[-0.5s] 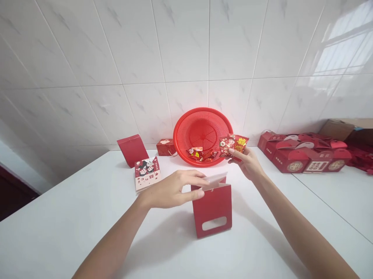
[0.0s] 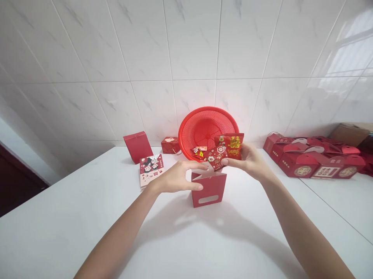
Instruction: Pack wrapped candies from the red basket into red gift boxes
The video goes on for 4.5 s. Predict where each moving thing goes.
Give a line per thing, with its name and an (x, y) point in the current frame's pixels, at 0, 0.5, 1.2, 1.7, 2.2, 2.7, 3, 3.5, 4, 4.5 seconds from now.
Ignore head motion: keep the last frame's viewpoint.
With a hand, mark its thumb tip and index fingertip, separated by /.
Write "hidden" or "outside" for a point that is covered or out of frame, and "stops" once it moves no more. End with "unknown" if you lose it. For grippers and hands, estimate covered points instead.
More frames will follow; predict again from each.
red gift box with window: (208, 188) (210, 190) (212, 192) (212, 191) (212, 193) (213, 191) (215, 198) (221, 211) (218, 191) (221, 188)
red plastic basket: (209, 136) (209, 136) (209, 136) (209, 136) (209, 136) (209, 136) (209, 136) (206, 142) (210, 151) (210, 151)
bunch of red and gold candy packets: (224, 150) (217, 159) (222, 154) (217, 164) (212, 176) hidden hidden hidden hidden hidden
left hand: (205, 187)/(210, 169) (207, 181)/(211, 165) (208, 180)/(211, 169) (208, 183)/(213, 169) (208, 185)/(214, 168) (208, 186)/(213, 170) (212, 185)/(215, 174) (215, 200)/(223, 184) (212, 176)/(215, 165) (210, 169)/(212, 154)
right hand: (222, 160)/(219, 145) (215, 170)/(212, 157) (219, 163)/(222, 163) unknown

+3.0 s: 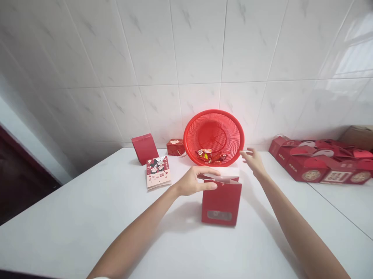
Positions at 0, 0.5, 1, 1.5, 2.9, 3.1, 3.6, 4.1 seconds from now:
red gift box with window: (221, 200) (226, 213) (225, 193) (228, 193) (223, 189) (219, 193) (204, 159) (206, 161)
red plastic basket: (214, 139) (212, 144) (218, 153) stops
left hand: (218, 187)/(221, 176) (221, 202)/(229, 186) (219, 178)/(221, 168) (217, 171)/(218, 157) (217, 165)/(214, 153) (214, 165)/(212, 159) (188, 144)/(187, 147) (191, 146)/(192, 149)
right hand: (239, 149)/(242, 147) (229, 154)/(226, 161) (244, 153)/(243, 164) (240, 179)/(234, 167) (225, 165)/(227, 169) (218, 163)/(225, 167) (225, 165)/(219, 150) (215, 163)/(220, 151)

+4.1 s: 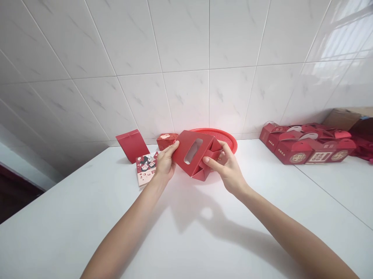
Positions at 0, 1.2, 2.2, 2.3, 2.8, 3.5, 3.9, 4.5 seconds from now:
red gift box with window: (195, 153) (199, 152) (162, 161) (161, 165) (188, 191) (206, 186) stops
left hand: (179, 140)/(181, 143) (184, 143)/(185, 145) (159, 135)/(162, 135) (156, 140)/(155, 136) (194, 178)/(196, 181) (193, 178)/(201, 160) (196, 170)/(199, 170) (196, 172)/(199, 174)
right hand: (204, 156)/(209, 142) (203, 158)/(212, 141) (188, 194)/(186, 151) (188, 193)/(181, 159) (204, 168)/(198, 162) (210, 170)/(210, 173) (209, 166)/(217, 174) (210, 168)/(214, 175)

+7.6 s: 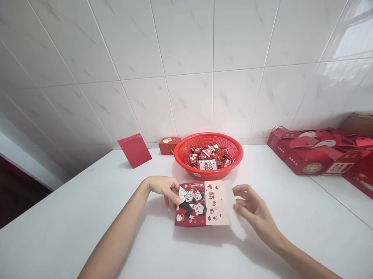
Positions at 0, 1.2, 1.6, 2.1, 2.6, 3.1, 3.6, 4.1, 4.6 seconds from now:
red plastic basket: (209, 156) (209, 156) (209, 156) (209, 156) (209, 156) (198, 154) (203, 163) stops
gift box with cartoon wedding couple: (202, 204) (225, 221) (218, 218) stops
bunch of red and cream candy packets: hidden hidden hidden hidden hidden (219, 154) (219, 154) (224, 165) (221, 146)
left hand: (182, 206)/(180, 206) (212, 163)/(210, 159) (209, 167)/(207, 160) (200, 151)/(200, 142) (208, 163)/(213, 154) (212, 155)/(215, 156) (218, 156)/(220, 152) (223, 173)/(220, 172) (208, 159)/(211, 156)
right hand: (234, 200)/(233, 194) (238, 235)/(224, 187) (224, 236)/(218, 194) (226, 232)/(220, 190) (236, 231)/(222, 187) (245, 219)/(222, 189) (221, 154)/(222, 147) (221, 166)/(232, 165) (220, 144)/(223, 144)

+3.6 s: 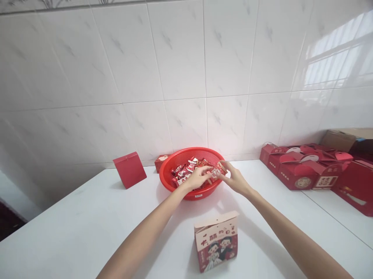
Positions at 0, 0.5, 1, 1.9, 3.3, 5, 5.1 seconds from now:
bunch of red and cream candy packets: (215, 172) (221, 183) (217, 165) stops
left hand: (215, 174)/(216, 170) (220, 192)/(217, 191) (205, 177)/(208, 174) (206, 184)/(203, 181) (215, 163)/(215, 161) (204, 185)/(210, 182) (204, 185)/(209, 184)
right hand: (217, 173)/(218, 165) (218, 185)/(228, 183) (216, 163)/(219, 162) (220, 158)/(224, 160) (214, 161)/(215, 161) (219, 160)/(220, 160) (218, 160)/(220, 160)

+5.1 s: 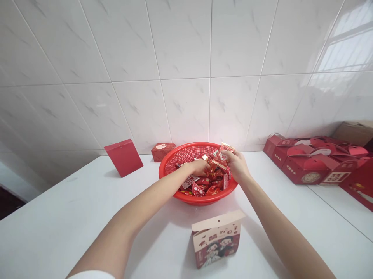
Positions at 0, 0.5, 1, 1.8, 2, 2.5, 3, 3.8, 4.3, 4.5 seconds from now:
gift box with cartoon wedding couple: (217, 239) (217, 239) (217, 239) (217, 239) (217, 239) (217, 239) (209, 222) (210, 223) (218, 240) (218, 240)
bunch of red and cream candy packets: (221, 155) (222, 156) (223, 155) (226, 161) (218, 169) (258, 159) (243, 194) (230, 193) (232, 190) (232, 188)
left hand: (203, 176)/(209, 175) (204, 169)/(214, 168) (213, 164)/(209, 163) (205, 154)/(208, 151) (211, 158)/(213, 152) (215, 256)/(209, 215) (206, 195)/(187, 203) (204, 198)/(184, 202) (203, 190)/(221, 182) (215, 202)/(226, 190)
right hand: (221, 151)/(222, 151) (221, 152)/(222, 151) (222, 150)/(222, 150) (224, 156)/(219, 150) (213, 168)/(209, 160) (254, 146)/(249, 148) (236, 194)/(233, 190) (225, 197)/(211, 190) (223, 185)/(217, 187) (223, 182)/(220, 186)

